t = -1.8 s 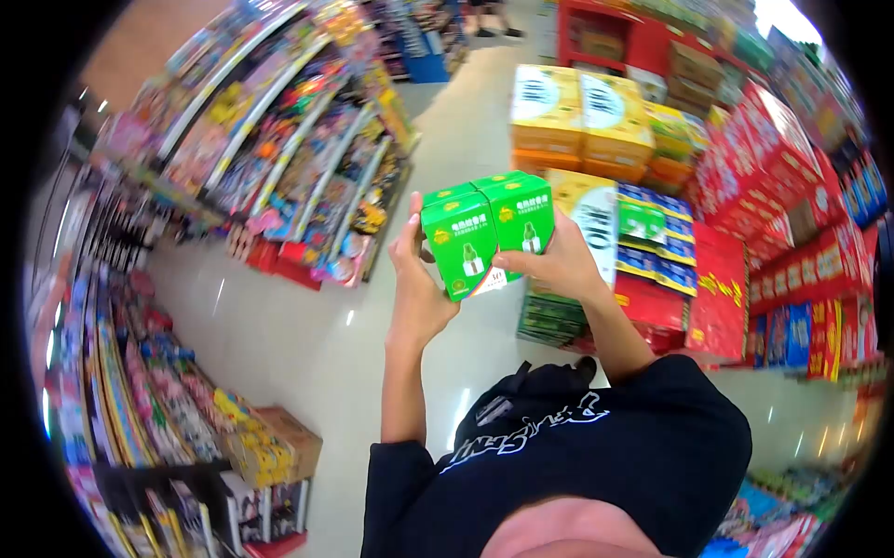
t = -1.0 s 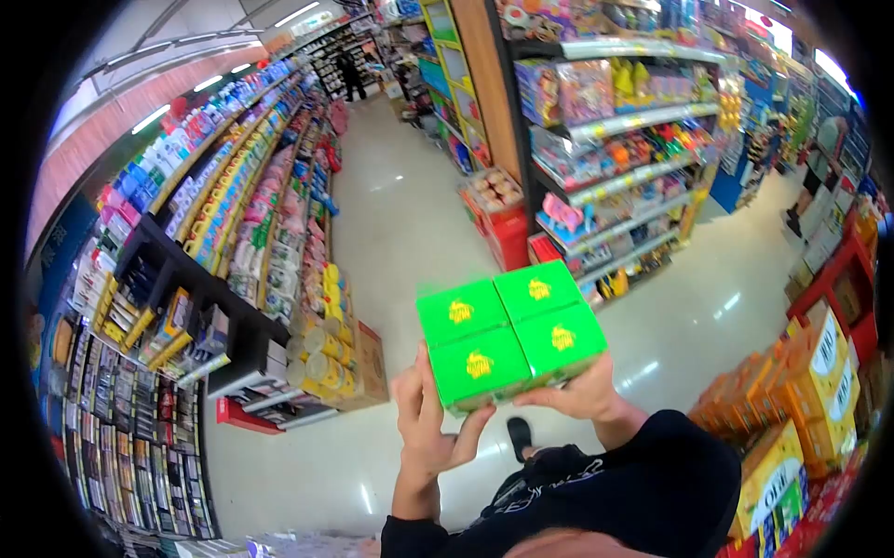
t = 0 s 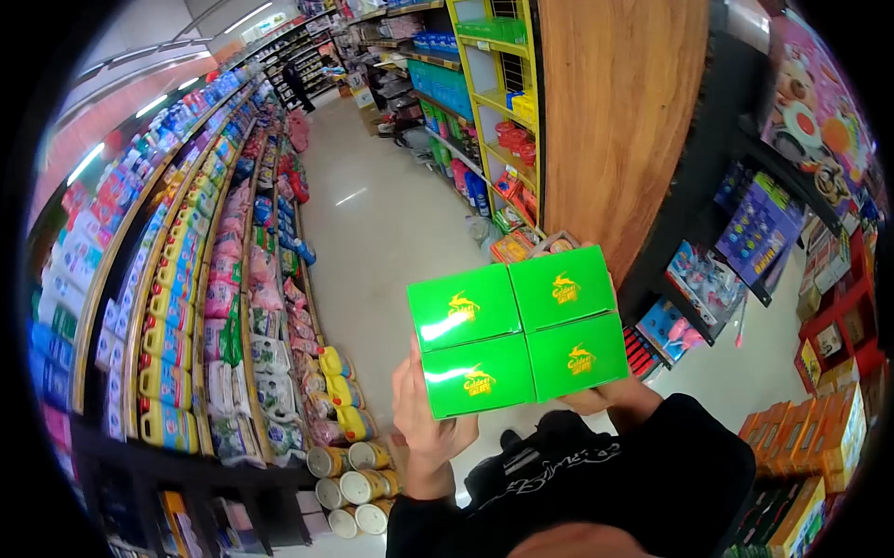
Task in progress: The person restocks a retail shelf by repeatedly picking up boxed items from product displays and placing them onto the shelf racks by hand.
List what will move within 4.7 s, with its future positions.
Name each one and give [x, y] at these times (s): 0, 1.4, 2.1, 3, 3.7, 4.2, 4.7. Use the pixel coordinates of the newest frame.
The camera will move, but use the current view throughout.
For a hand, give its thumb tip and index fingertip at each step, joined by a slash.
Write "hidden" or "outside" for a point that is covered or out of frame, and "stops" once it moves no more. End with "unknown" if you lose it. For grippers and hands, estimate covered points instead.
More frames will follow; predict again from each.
bunch of four green boxes: [517, 332] [480, 17] [508, 21] [494, 25] hidden hidden hidden
left hand: [473, 383]/[426, 343] [482, 36]/[474, 16] [508, 37]/[514, 19] [523, 150]/[546, 142] [614, 412]/[618, 417] [673, 526]/[674, 521] outside
right hand: [526, 364]/[587, 235] [495, 41]/[504, 17] [516, 37]/[530, 20] [496, 138]/[527, 120] [643, 375]/[652, 409] [703, 523]/[703, 531] unknown

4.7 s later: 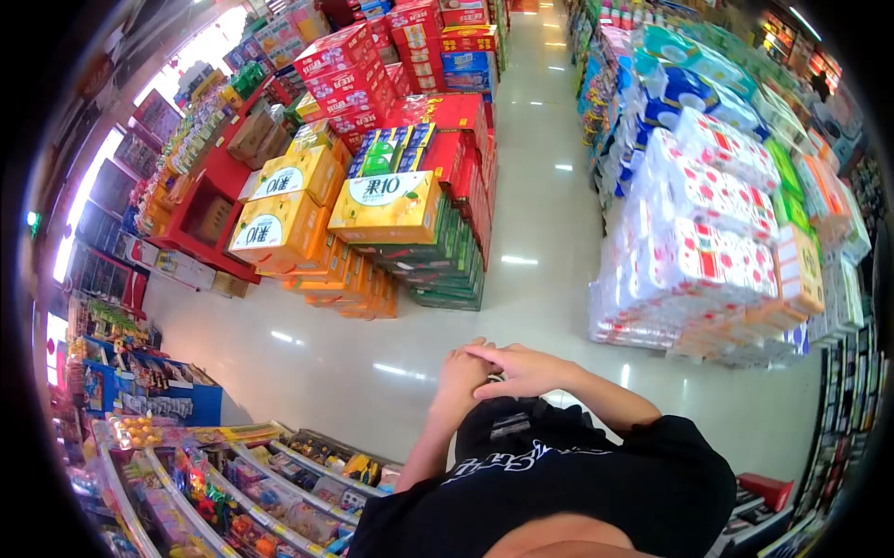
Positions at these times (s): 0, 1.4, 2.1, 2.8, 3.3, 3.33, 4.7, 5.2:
pair of green boxes: [379, 155] [377, 154] [370, 153] [491, 479] outside outside hidden hidden
left hand: [498, 370]/[496, 363] [386, 156]/[369, 182] [391, 152]/[364, 176] [514, 450]/[525, 515] outside outside unknown
right hand: [478, 396]/[466, 349] [410, 136]/[407, 135] [388, 144]/[376, 136] [503, 442]/[456, 447] outside outside unknown

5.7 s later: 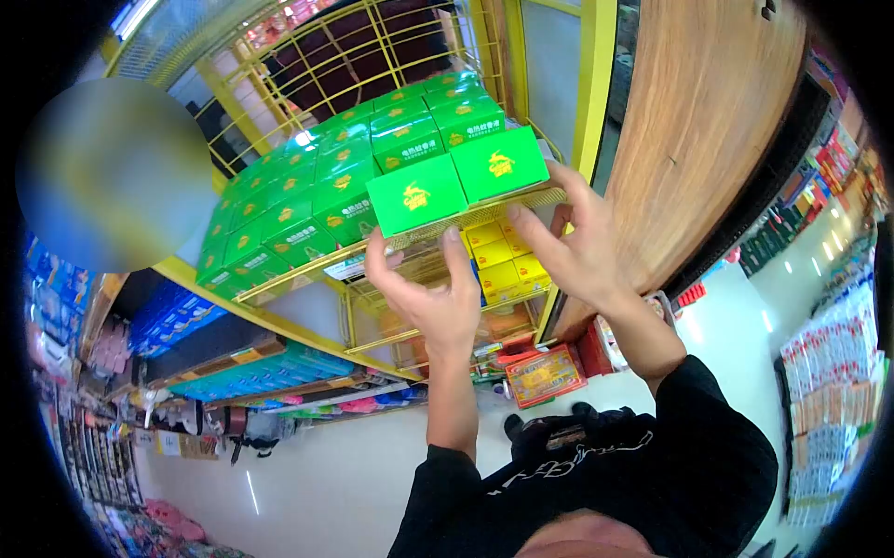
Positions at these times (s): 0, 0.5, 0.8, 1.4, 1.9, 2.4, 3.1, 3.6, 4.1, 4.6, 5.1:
blue and yellow box: [810, 184] [810, 184] [810, 184] [810, 184] [810, 184] [810, 184] [810, 184] [810, 184] [808, 184] [815, 189] [828, 208]
left hand: [450, 235]/[378, 227] [480, 217]/[396, 205] [710, 267]/[690, 249] [813, 307]/[815, 301] [833, 287]/[836, 285] [839, 270]/[841, 271] [838, 224]/[839, 224] [827, 200]/[825, 193] [813, 193]/[809, 182] [820, 196]/[815, 185] [836, 213]/[833, 214]
right hand: [517, 217]/[530, 165] [545, 232]/[571, 154] [743, 328]/[749, 260] [819, 310]/[820, 296] [839, 283]/[838, 279] [845, 268]/[842, 267] [838, 221]/[836, 222] [832, 197]/[831, 197] [813, 185]/[812, 183] [817, 189]/[817, 189] [831, 202]/[829, 200]

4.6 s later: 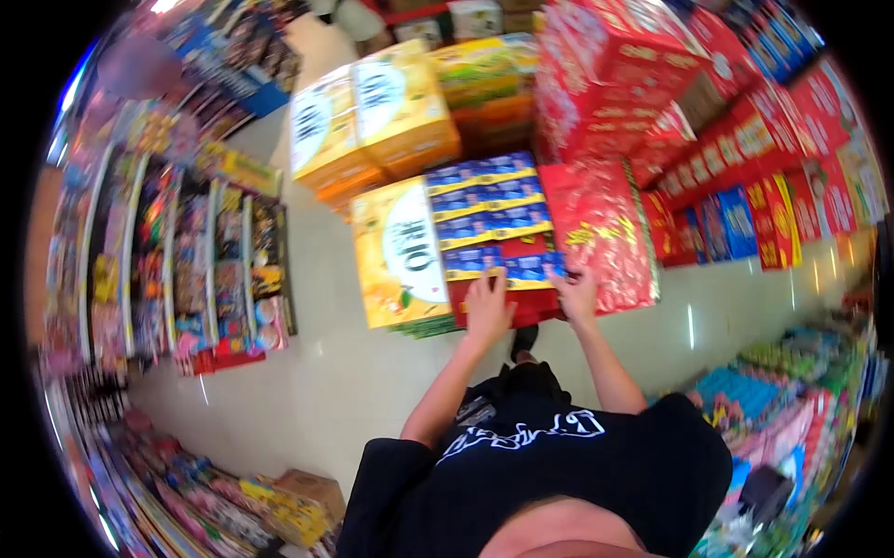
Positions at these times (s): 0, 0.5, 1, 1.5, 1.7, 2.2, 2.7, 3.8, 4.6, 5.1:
blue and yellow box: [534, 271] [307, 393] [241, 458] [202, 481] [201, 486] [157, 460] [144, 425] [109, 361] [110, 341] [111, 328]
left hand: [511, 305]/[501, 269] [304, 423]/[293, 414] [250, 479]/[241, 482] [212, 495]/[212, 497] [206, 495]/[208, 499] [162, 471]/[161, 473] [151, 436]/[151, 437] [108, 371]/[106, 366] [111, 336]/[107, 330] [113, 370]/[113, 364]
right hand: [549, 273]/[566, 268] [314, 394]/[317, 380] [237, 454]/[233, 446] [192, 475]/[190, 468] [193, 479]/[192, 475] [155, 457]/[150, 451] [138, 420]/[135, 415] [109, 363]/[111, 361] [109, 332]/[112, 325] [111, 365]/[114, 361]

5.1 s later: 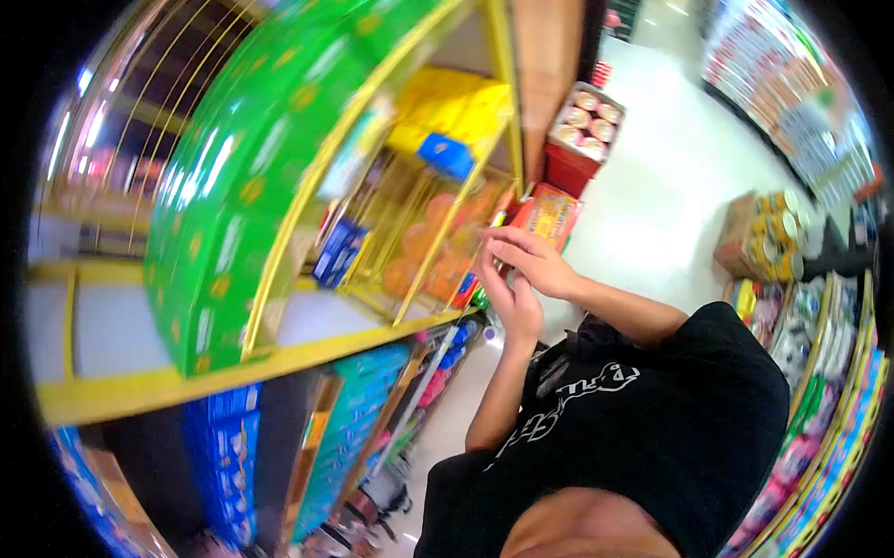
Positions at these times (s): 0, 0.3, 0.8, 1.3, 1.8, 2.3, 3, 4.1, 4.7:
left hand: [514, 264]/[495, 237] [663, 220]/[651, 188] [748, 207]/[747, 191] [747, 109]/[744, 101] [744, 66]/[740, 61] [725, 19]/[722, 16] outside outside outside
right hand: [494, 245]/[482, 236] [659, 197]/[644, 187] [764, 180]/[752, 185] [752, 92]/[746, 101] [742, 53]/[738, 63] [725, 7]/[725, 14] outside outside outside

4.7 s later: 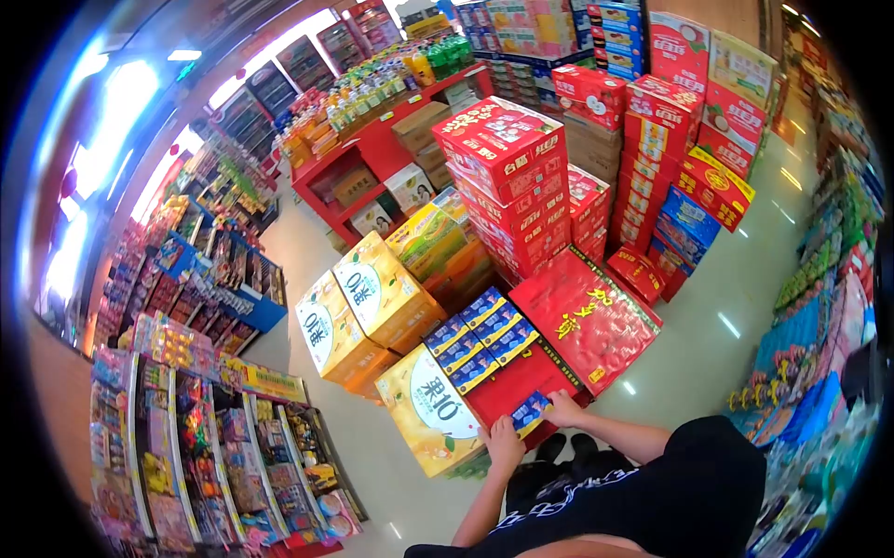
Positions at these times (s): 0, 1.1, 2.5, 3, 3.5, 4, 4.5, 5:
blue and yellow box: [529, 413] outside outside outside outside outside [165, 542] [164, 535]
left hand: [515, 437]/[511, 422] outside outside outside outside outside [169, 549]/[166, 544] [169, 535]/[167, 528]
right hand: [539, 413]/[547, 399] outside outside outside outside outside [170, 544]/[170, 541] [169, 531]/[170, 524]

